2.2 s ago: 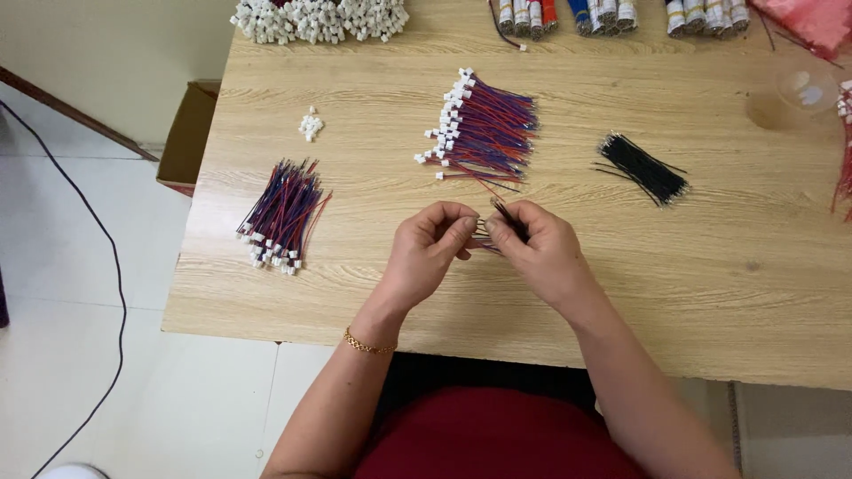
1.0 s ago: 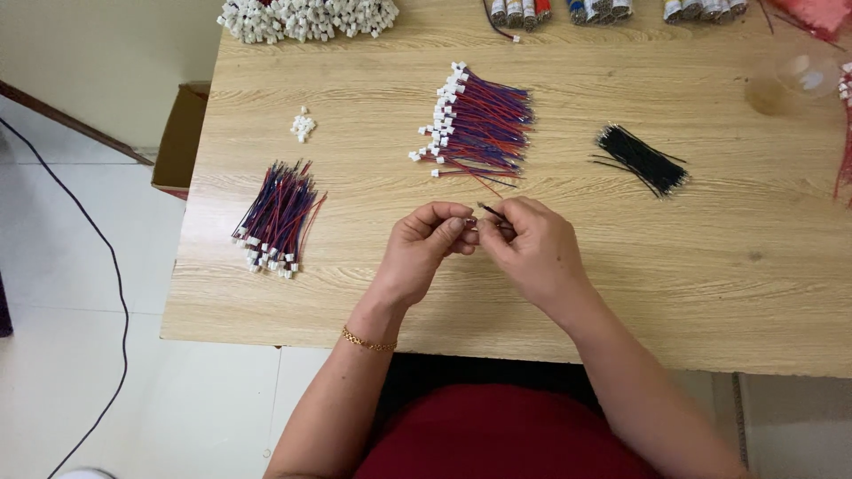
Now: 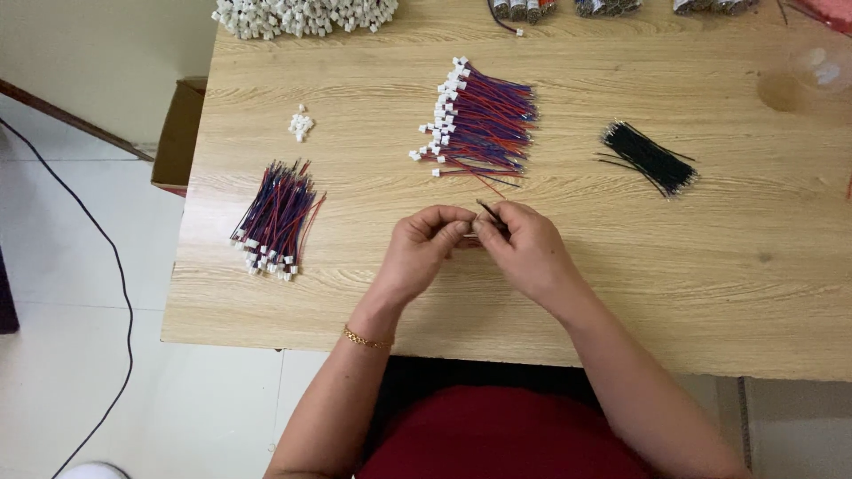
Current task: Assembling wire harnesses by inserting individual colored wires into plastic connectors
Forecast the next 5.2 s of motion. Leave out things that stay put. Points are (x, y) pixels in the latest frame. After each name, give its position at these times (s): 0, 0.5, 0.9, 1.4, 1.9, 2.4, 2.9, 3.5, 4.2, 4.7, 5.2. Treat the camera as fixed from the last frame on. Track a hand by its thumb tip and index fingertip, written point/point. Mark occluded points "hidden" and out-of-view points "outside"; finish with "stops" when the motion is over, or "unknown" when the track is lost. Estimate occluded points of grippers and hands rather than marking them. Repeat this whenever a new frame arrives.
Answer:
small bunch of black wires: (497, 220) (535, 182) (518, 209) (510, 227) (512, 221) (505, 223) (502, 226) (541, 190) (516, 201) (504, 224) (514, 223)
white connector with red and blue wires: (473, 173) (471, 173) (467, 178) (479, 220) (477, 231) (470, 230) (474, 230) (474, 229) (474, 229) hidden hidden
white connector with red and blue wires: hidden hidden hidden hidden hidden hidden hidden hidden (455, 157) (470, 217) (474, 223)
left hand: (464, 226)/(468, 217) (443, 182)/(433, 168) (439, 185)/(434, 176) (478, 221)/(475, 211) (466, 223)/(473, 219) (457, 223)/(466, 214) (461, 225)/(469, 217) (436, 199)/(433, 190) (434, 162)/(436, 160) (469, 219)/(469, 202) (463, 220)/(470, 209)
right hand: (482, 225)/(484, 224) (530, 182)/(525, 195) (503, 209)/(503, 210) (489, 226)/(489, 220) (486, 226)/(488, 222) (483, 232)/(490, 229) (484, 230)/(492, 228) (521, 184)/(509, 187) (504, 199)/(503, 199) (486, 223)/(485, 219) (496, 220)/(499, 216)

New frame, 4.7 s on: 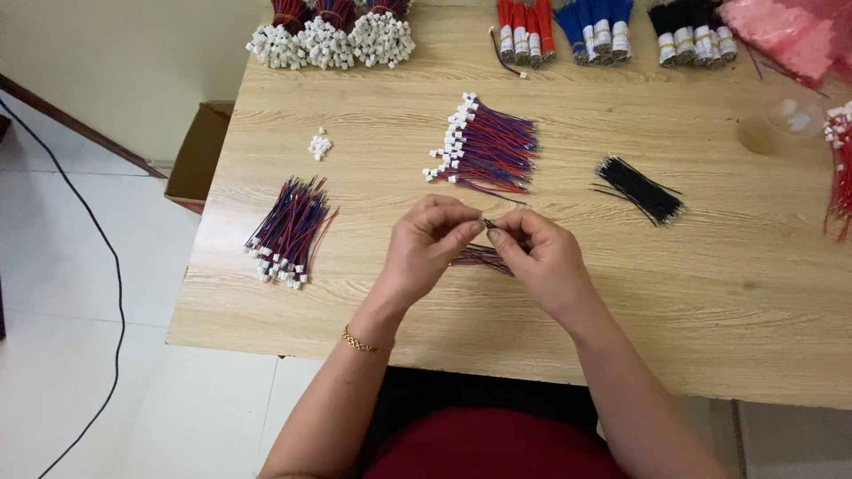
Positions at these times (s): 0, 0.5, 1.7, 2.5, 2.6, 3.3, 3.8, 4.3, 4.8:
small bunch of black wires: (510, 236) (520, 233) (504, 232) (557, 204) (542, 208) (525, 221) (519, 239) (527, 232) (519, 233)
white connector with red and blue wires: hidden hidden hidden (474, 177) (478, 176) (483, 198) (494, 235) (487, 233) (486, 234)
left hand: (478, 228)/(479, 213) (471, 232)/(477, 223) (474, 235)/(475, 221) (453, 173)/(451, 160) (460, 169)/(456, 158) (476, 201)/(478, 189) (490, 230)/(490, 223) (472, 229)/(480, 222) (472, 230)/(480, 221)
right hand: (493, 234)/(492, 230) (503, 230)/(506, 227) (488, 235)/(496, 237) (548, 196)/(539, 205) (532, 205)/(529, 215) (511, 219)/(510, 213) (500, 238)/(501, 229) (504, 235)/(503, 233) (501, 238)/(502, 239)

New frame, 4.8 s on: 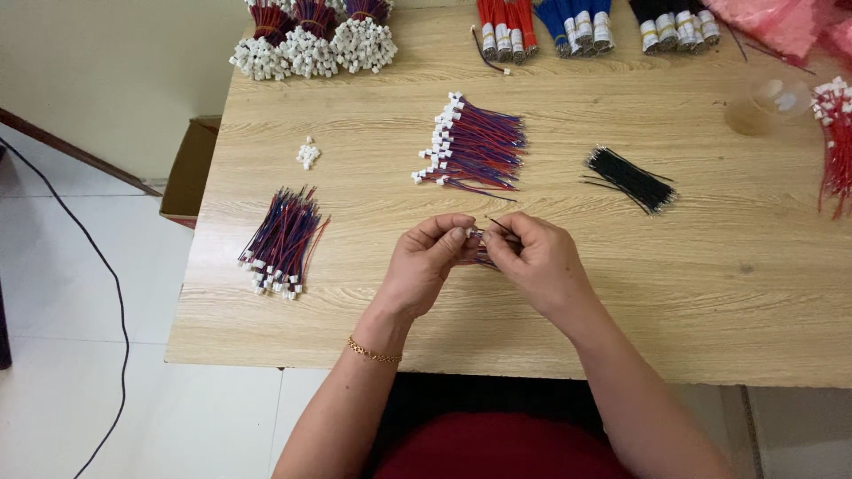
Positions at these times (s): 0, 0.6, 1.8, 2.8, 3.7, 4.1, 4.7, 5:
small bunch of black wires: (506, 232) (490, 229) (520, 203) (494, 236) (489, 234) (489, 230) (488, 223) hidden
white connector with red and blue wires: hidden hidden (460, 180) (466, 230) (467, 232) (471, 231) (472, 224) (484, 231)
left hand: (460, 231)/(468, 221) (461, 236)/(467, 226) (447, 171)/(444, 159) (455, 223)/(463, 218) (459, 225)/(468, 220) (464, 221)/(471, 215) (463, 219)/(467, 215) (453, 231)/(452, 228)
right hand: (489, 238)/(490, 238) (481, 231)/(480, 236) (505, 200)/(504, 199) (482, 232)/(485, 240) (480, 234)/(484, 241) (479, 226)/(484, 233) (479, 220)/(482, 221) (602, 178)/(626, 154)

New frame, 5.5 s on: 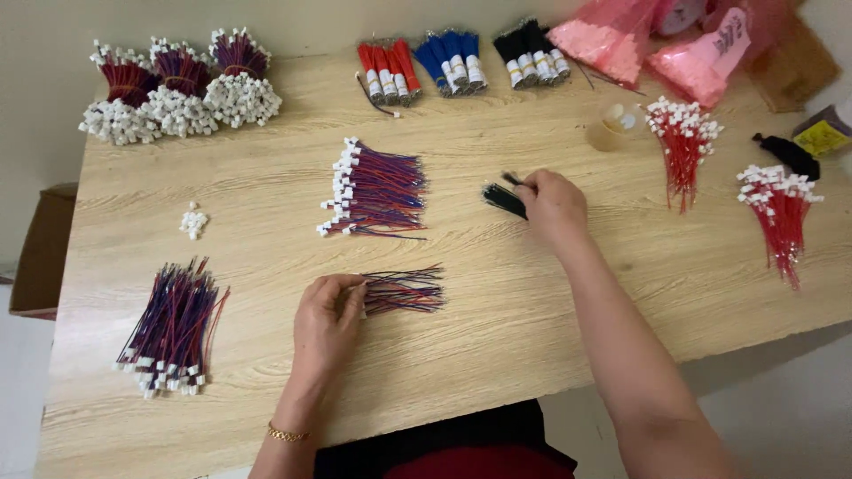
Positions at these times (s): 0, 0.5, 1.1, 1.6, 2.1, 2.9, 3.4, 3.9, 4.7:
thick bunch of black wires: (522, 185) (561, 150) (439, 295) (433, 261) (425, 250) (422, 266) (419, 276) (414, 279) (406, 280)
white connector with red and blue wires: hidden hidden hidden (367, 227) (329, 213) (389, 280) stops
left hand: (361, 290)/(364, 283) (361, 288)/(355, 267) (430, 283)/(424, 249) (352, 236)/(347, 229) (320, 207)/(318, 198) (378, 276)/(385, 276) (373, 275)/(386, 267) (372, 278)/(382, 269) (374, 283)/(382, 274)
right hand: (518, 190)/(527, 186) (566, 160)/(556, 163) (425, 299)/(418, 297) (425, 269)/(423, 266) (409, 255)/(409, 256) (403, 279)/(403, 268) (401, 279)/(404, 278) (395, 283)/(399, 278) (387, 284)/(394, 282)

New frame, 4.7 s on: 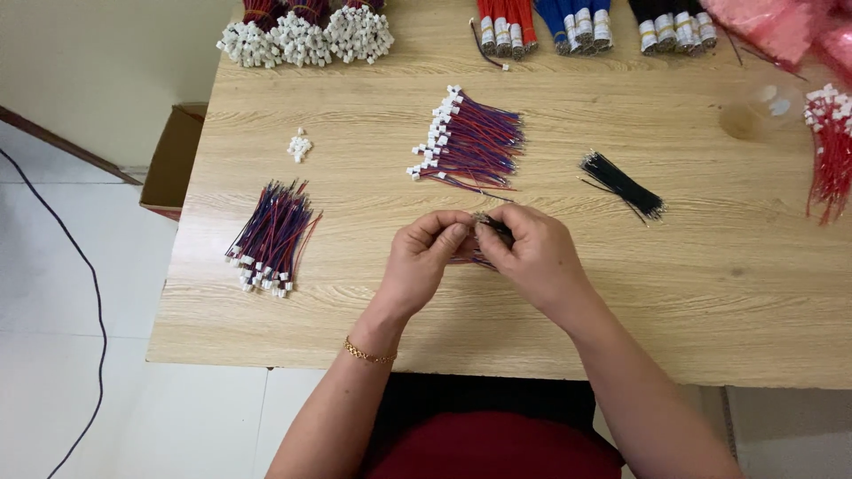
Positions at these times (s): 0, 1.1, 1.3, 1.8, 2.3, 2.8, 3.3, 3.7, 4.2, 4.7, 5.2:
thick bunch of black wires: (498, 229) (535, 198) (530, 195) (533, 200) (528, 208) (520, 217) (516, 215) (503, 218) (497, 224) (550, 184) (521, 200)
white connector with red and blue wires: (470, 188) (470, 184) (470, 185) (479, 183) (482, 183) (483, 211) (475, 221) (470, 225) (472, 227) stops
white connector with red and blue wires: hidden hidden hidden (451, 184) (451, 184) (451, 184) (451, 184) (451, 184) (451, 184) (443, 184) (415, 170)
left hand: (462, 228)/(471, 221) (446, 179)/(451, 175) (445, 177)/(446, 174) (450, 175)/(451, 170) (452, 180)/(452, 175) (477, 213)/(478, 203) (459, 210)/(470, 209) (455, 212)/(468, 211) (464, 220)/(471, 217) (411, 176)/(408, 162) (415, 171)/(411, 165)
right hand: (479, 229)/(485, 229) (522, 194)/(521, 204) (515, 193)/(515, 197) (516, 199)/(515, 204) (510, 204)/(509, 209) (497, 216)/(498, 216) (493, 219)/(498, 217) (484, 226)/(493, 226) (478, 220)/(483, 224) (546, 185)/(532, 195) (512, 204)/(508, 212)

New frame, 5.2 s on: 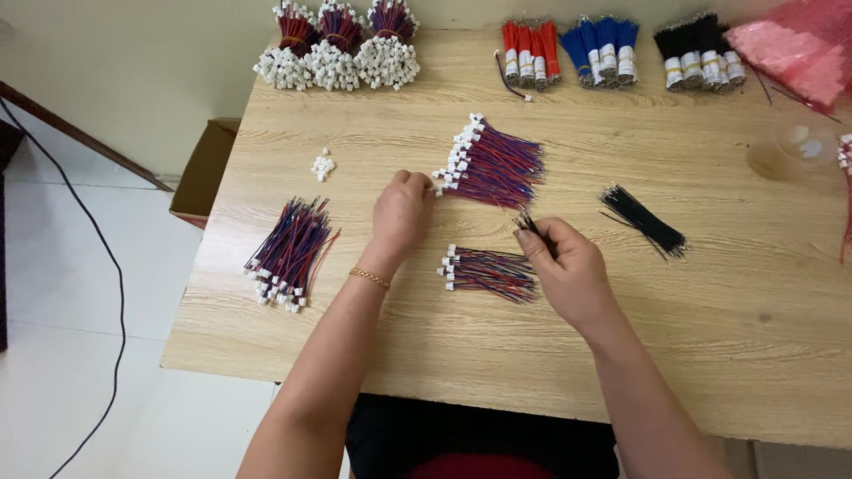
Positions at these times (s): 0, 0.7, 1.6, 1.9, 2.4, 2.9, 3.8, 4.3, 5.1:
thick bunch of black wires: (535, 230) (531, 246) (530, 244) (537, 244) (526, 247) (526, 249) (516, 255) (576, 215) (541, 229)
white connector with red and blue wires: (431, 194) (483, 224) (495, 243) (494, 243) (489, 247) (491, 251) stops
white connector with red and blue wires: hidden (475, 200) (475, 200) (475, 200) (475, 200) (475, 200) (475, 200) (475, 200) (451, 169)
left hand: (433, 195)/(429, 188) (477, 236)/(479, 219) (490, 244)/(494, 243) (482, 245)/(491, 238) (481, 248)/(487, 237) (479, 250)/(486, 239) (481, 256)/(487, 247) (449, 238)/(451, 227) (445, 165)/(445, 154)
right hand: (526, 233)/(522, 241) (507, 248)/(509, 242) (505, 248)/(507, 247) (510, 248)/(514, 249) (509, 245)/(514, 247) (512, 250)/(517, 254) (499, 255)/(503, 257) (561, 210)/(545, 220) (528, 228)/(524, 231)

